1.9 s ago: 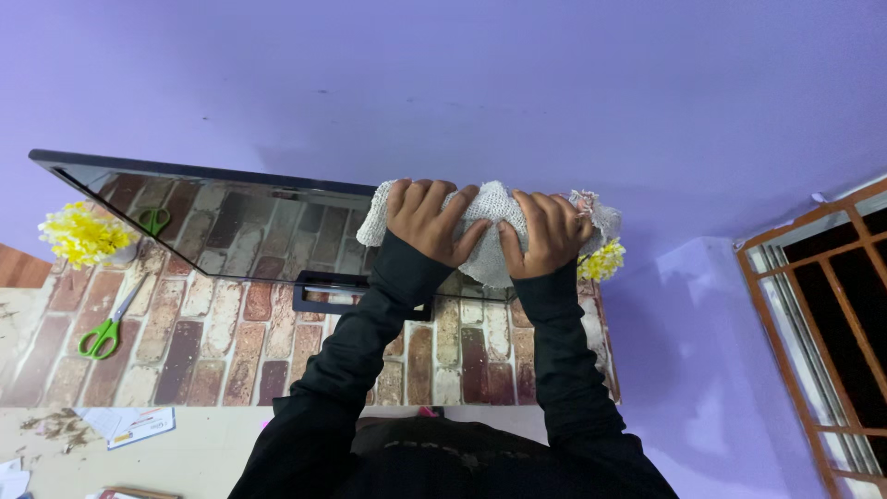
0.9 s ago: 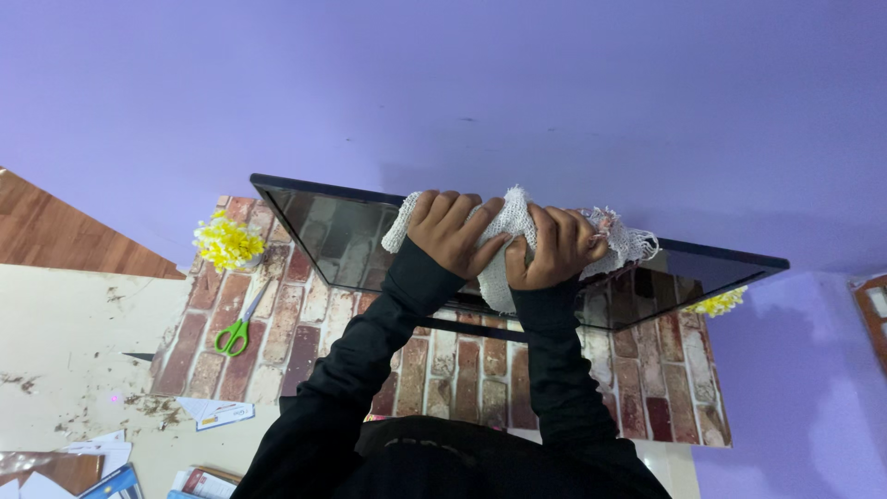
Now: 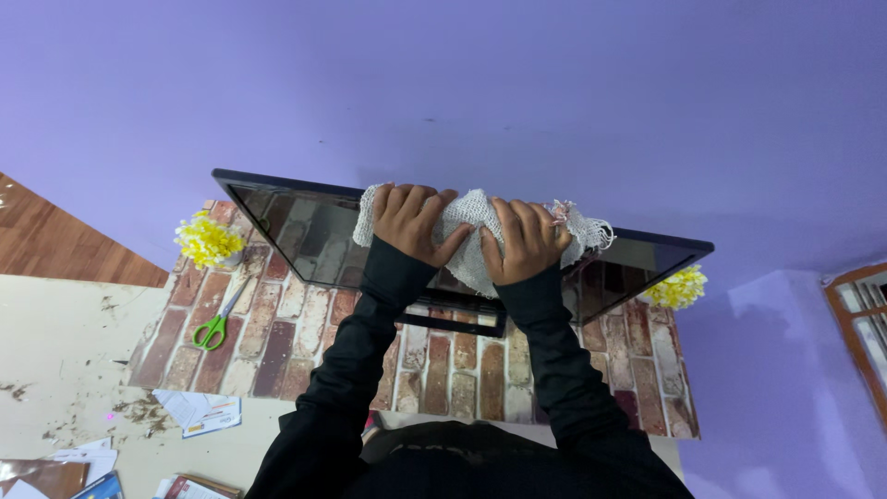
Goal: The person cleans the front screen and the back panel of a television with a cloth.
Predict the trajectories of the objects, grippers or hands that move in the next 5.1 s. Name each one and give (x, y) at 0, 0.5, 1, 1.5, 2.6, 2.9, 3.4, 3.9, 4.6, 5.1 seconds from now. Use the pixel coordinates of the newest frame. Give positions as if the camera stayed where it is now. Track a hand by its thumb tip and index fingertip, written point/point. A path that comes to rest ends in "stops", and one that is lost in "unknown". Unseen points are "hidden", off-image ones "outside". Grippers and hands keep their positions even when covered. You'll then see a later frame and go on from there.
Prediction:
white knitted cloth: (473, 226) (524, 225) (494, 227) (321, 204) (228, 211) (281, 216) (392, 224) (430, 226) (270, 214) (92, 206)
black flat-screen television: (450, 256) (450, 256) (450, 256) (450, 256) (450, 256) (450, 256) (450, 256) (450, 256) (450, 256) (357, 266)
left hand: (469, 221)/(448, 190) (524, 224)/(504, 193) (491, 228)/(479, 195) (313, 207)/(281, 175) (230, 210)/(191, 181) (282, 218)/(246, 190) (393, 229)/(366, 197) (430, 240)/(407, 204) (247, 228)/(230, 189) (79, 208)/(24, 174)
right hand: (485, 226)/(497, 200) (537, 232)/(548, 204) (506, 231)/(518, 208) (346, 211)/(349, 181) (261, 221)/(250, 187) (311, 226)/(309, 191) (415, 234)/(429, 207) (450, 243)/(460, 218) (297, 224)/(306, 201) (127, 209)/(142, 184)

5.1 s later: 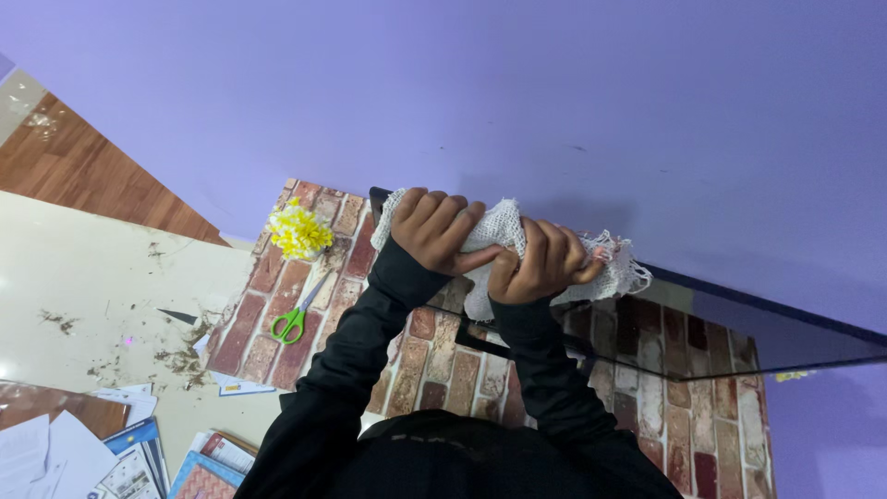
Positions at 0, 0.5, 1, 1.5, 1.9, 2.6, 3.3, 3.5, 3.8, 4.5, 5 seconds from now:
white knitted cloth: (499, 236) (486, 233) (518, 254) (621, 297) (702, 337) (585, 300) (608, 299) (687, 331) (671, 325) (487, 274) (646, 346)
black flat-screen television: (603, 313) (699, 341) (759, 384) (766, 371) (704, 324) (629, 339) (764, 396) (668, 368) (712, 402) (696, 425) (622, 411)
left hand: (507, 239)/(475, 201) (491, 230)/(458, 194) (531, 257)/(494, 221) (637, 306)/(601, 263) (705, 350)/(683, 301) (572, 305)/(564, 262) (613, 299)/(598, 268) (678, 341)/(678, 303) (644, 338)/(657, 308) (502, 291)/(459, 230) (637, 364)/(639, 327)
right hand: (517, 242)/(524, 219) (495, 238)/(510, 209) (527, 270)/(543, 237) (635, 318)/(651, 285) (716, 354)/(730, 331) (616, 293)/(625, 292) (597, 312)/(633, 292) (676, 346)/(703, 318) (666, 333)/(683, 311) (496, 299)/(521, 268) (644, 370)/(667, 338)

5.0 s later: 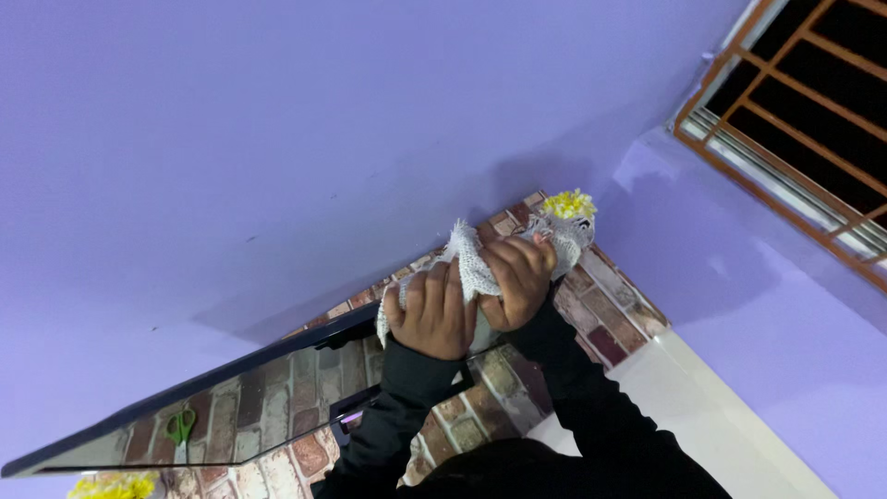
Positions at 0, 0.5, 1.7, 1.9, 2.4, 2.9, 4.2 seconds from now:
white knitted cloth: (470, 268) (490, 273) (523, 256) (487, 254) (286, 280) (422, 270) (667, 289)
black flat-screen television: (326, 377) (474, 312) (374, 345) (420, 313) (468, 279) (418, 304) (427, 287)
left hand: (471, 288)/(450, 258) (472, 294)/(465, 259) (515, 280)/(500, 248) (473, 271)/(463, 245) (288, 291)/(248, 258) (427, 283)/(404, 248) (456, 259)/(409, 255)
right hand: (483, 287)/(485, 248) (492, 287)/(499, 262) (526, 271)/(531, 234) (489, 264)/(492, 236) (299, 294)/(290, 261) (441, 291)/(436, 250) (741, 291)/(739, 276)

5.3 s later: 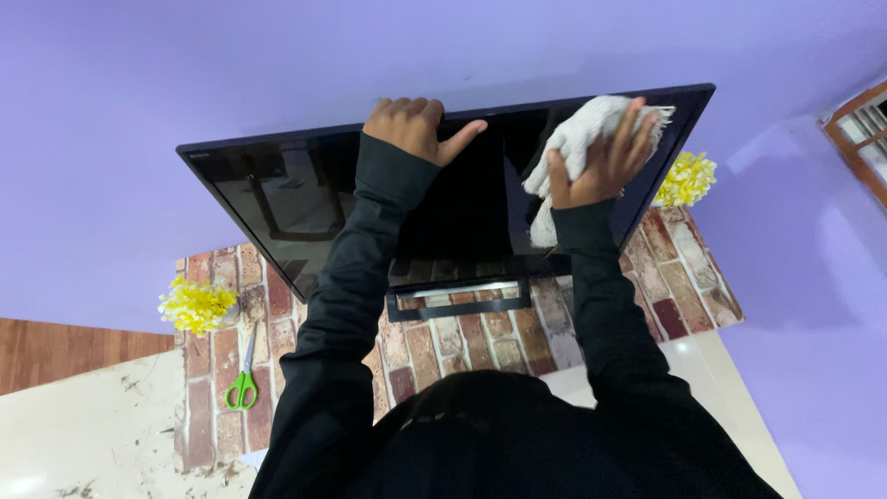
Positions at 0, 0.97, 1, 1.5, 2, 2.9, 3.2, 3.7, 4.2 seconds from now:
white knitted cloth: (575, 146) (599, 158) (608, 159) (575, 160) (578, 206) (660, 156) (644, 188) (603, 274) (619, 280)
black flat-screen television: (450, 201) (464, 209) (464, 209) (465, 216) (464, 209) (458, 208) stops
left hand: (481, 125)/(422, 133) (485, 133)/(427, 150) (485, 134)/(426, 150) (485, 141)/(428, 156) (486, 140)/(426, 156) (488, 140)/(427, 153) (487, 140)/(426, 150) stops
right hand: (535, 160)/(580, 114) (560, 170)/(617, 131) (578, 160)/(647, 123) (553, 163)/(607, 121) (558, 207)/(603, 171) (700, 127)/(731, 116) (674, 165)/(701, 155) (625, 256)/(635, 250) (655, 240)/(657, 232)

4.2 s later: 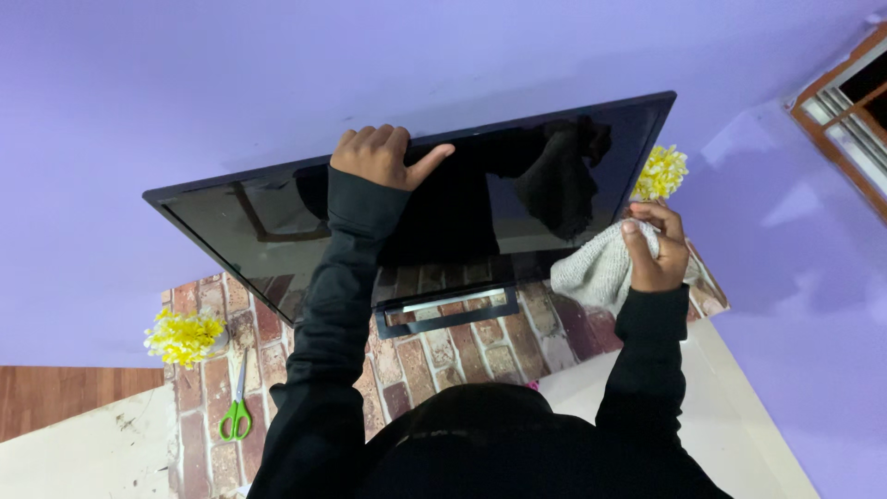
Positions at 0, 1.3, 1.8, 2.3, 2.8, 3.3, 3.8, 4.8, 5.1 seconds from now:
white knitted cloth: (599, 266) (522, 214) (504, 172) (551, 188) (517, 181) (538, 172) (537, 187) (499, 200) (540, 180)
black flat-screen television: (430, 216) (422, 232) (422, 222) (407, 232) (417, 226) (410, 235) (410, 237) (411, 243) (405, 239)
left hand: (449, 146)/(390, 164) (437, 149)/(380, 166) (434, 145)/(377, 164) (429, 158)/(375, 174) (428, 159)/(371, 180) (419, 160)/(366, 185) (421, 163)/(365, 188) (422, 172)/(369, 194) (421, 173)/(366, 197)
right hand: (627, 223)/(629, 215) (546, 194)/(554, 178) (499, 156)/(527, 142) (555, 174)/(576, 161) (519, 164)/(553, 144) (540, 163)/(562, 151) (539, 181)/(556, 167) (497, 191)/(505, 193) (544, 168)/(565, 148)

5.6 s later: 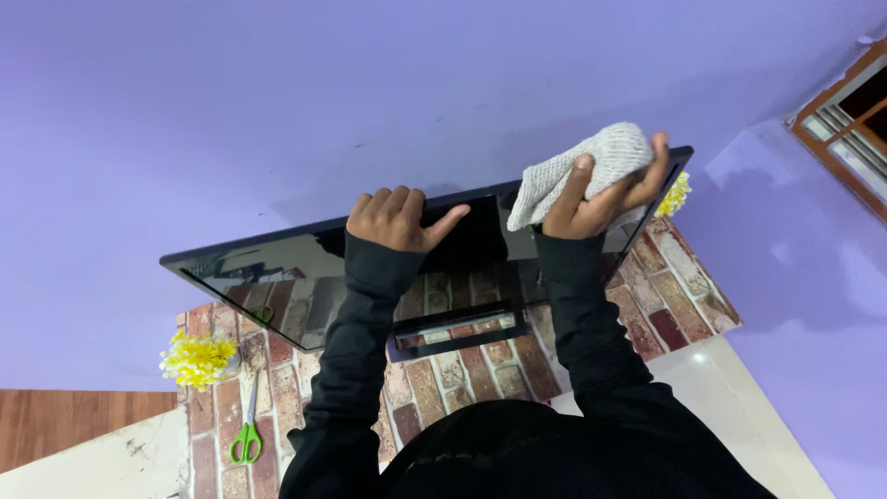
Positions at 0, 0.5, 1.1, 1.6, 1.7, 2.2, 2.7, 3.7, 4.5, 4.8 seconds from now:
white knitted cloth: (582, 169) (518, 204) (422, 309) (344, 342) (322, 346) (307, 313) (285, 281) (255, 271) (224, 264) (263, 280)
black flat-screen television: (441, 261) (430, 273) (364, 269) (364, 269) (364, 269) (364, 269) (388, 260) (356, 238) (365, 233) (364, 222)
left hand: (461, 204)/(406, 225) (463, 233)/(406, 244) (403, 315)/(378, 280) (349, 364)/(325, 294) (330, 365)/(308, 305) (307, 318)/(292, 300) (317, 270)/(308, 270) (288, 278)/(219, 288) (197, 260)/(201, 259) (244, 274)/(239, 273)
right hand: (584, 160)/(612, 136) (480, 206)/(497, 200) (438, 322)/(421, 300) (353, 331)/(342, 332) (335, 325)/(317, 326) (333, 317)/(317, 307) (337, 245)/(369, 221) (300, 228)/(326, 198) (262, 220)/(301, 201) (258, 213)/(298, 198)

